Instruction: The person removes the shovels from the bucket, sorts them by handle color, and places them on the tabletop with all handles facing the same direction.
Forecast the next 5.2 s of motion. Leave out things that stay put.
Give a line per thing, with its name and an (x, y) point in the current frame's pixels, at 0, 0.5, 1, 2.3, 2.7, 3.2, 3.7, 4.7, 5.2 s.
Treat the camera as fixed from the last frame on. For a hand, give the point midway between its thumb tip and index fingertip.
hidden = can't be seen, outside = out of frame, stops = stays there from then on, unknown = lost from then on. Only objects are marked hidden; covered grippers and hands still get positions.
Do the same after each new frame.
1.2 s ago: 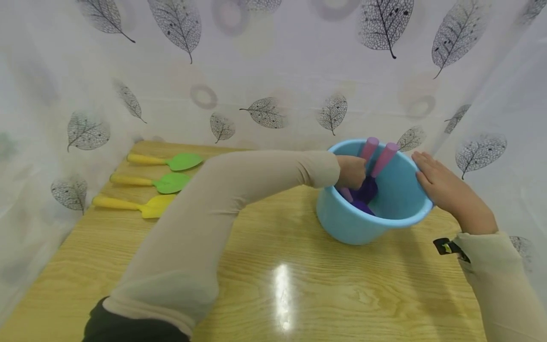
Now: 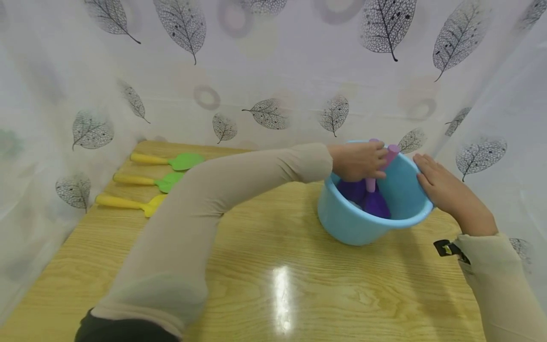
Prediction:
small purple shovel with pink handle: (372, 192) (370, 187) (374, 180) (349, 153) (320, 143) (289, 142) (266, 145) (256, 158) (252, 159)
left hand: (374, 173) (371, 177) (365, 164) (334, 144) (305, 137) (274, 138) (253, 143) (248, 154) (245, 156)

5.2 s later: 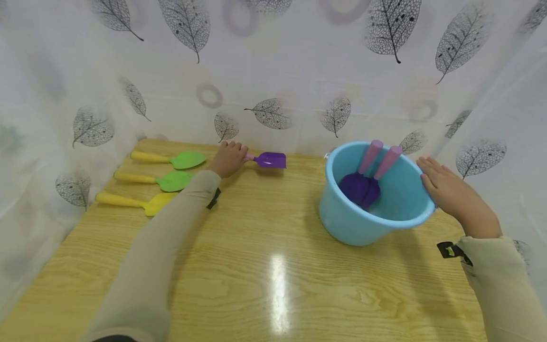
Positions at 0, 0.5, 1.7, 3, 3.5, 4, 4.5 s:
left hand: (246, 155) (244, 156) (241, 162) (241, 159) (243, 155) (250, 148) (263, 146)

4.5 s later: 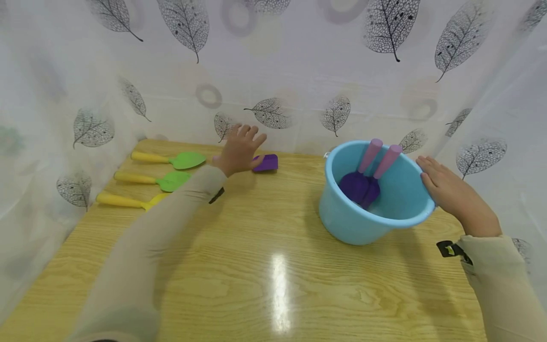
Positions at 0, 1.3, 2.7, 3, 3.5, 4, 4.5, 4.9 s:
left hand: (263, 145) (346, 156) (370, 170) (369, 169) (369, 166) (364, 161) (370, 163) (370, 174)

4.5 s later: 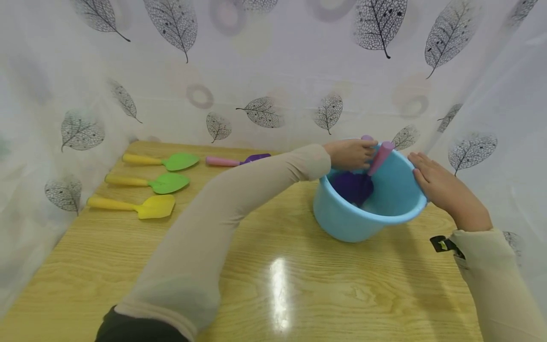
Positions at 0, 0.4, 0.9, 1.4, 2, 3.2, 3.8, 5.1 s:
wide purple shovel with pink handle: (350, 171) (353, 173) (355, 173) (361, 174) (362, 170) (359, 151) (345, 142) (316, 142)
left hand: (362, 161) (362, 172) (360, 169) (366, 169) (365, 160) (349, 144) (335, 137) (304, 139)

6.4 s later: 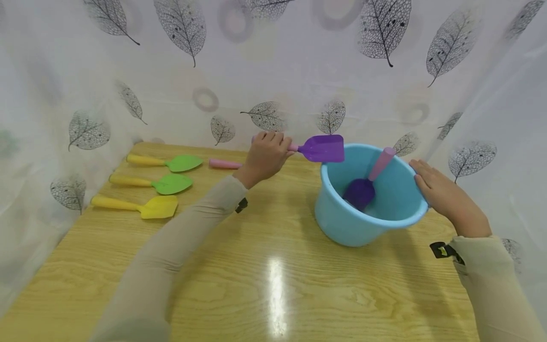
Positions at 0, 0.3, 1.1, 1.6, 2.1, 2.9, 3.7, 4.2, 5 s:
wide purple shovel with pink handle: (300, 149) (295, 149) (283, 151) (274, 156) (267, 162) (255, 170) (250, 179) (245, 181) (239, 184)
left hand: (290, 146) (285, 147) (272, 151) (264, 155) (258, 161) (247, 171) (241, 177) (236, 180) (231, 183)

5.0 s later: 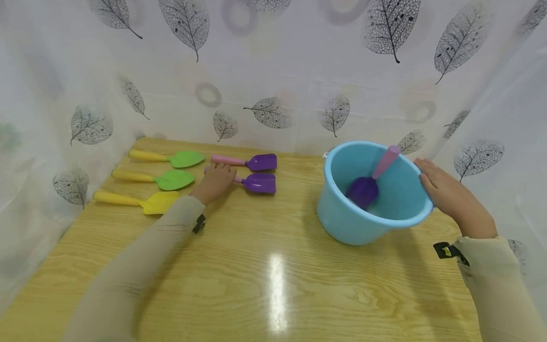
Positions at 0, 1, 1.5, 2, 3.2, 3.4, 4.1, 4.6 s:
left hand: (233, 180) (234, 178) (235, 178) (235, 179) (248, 169) (255, 165) (298, 156) (341, 158)

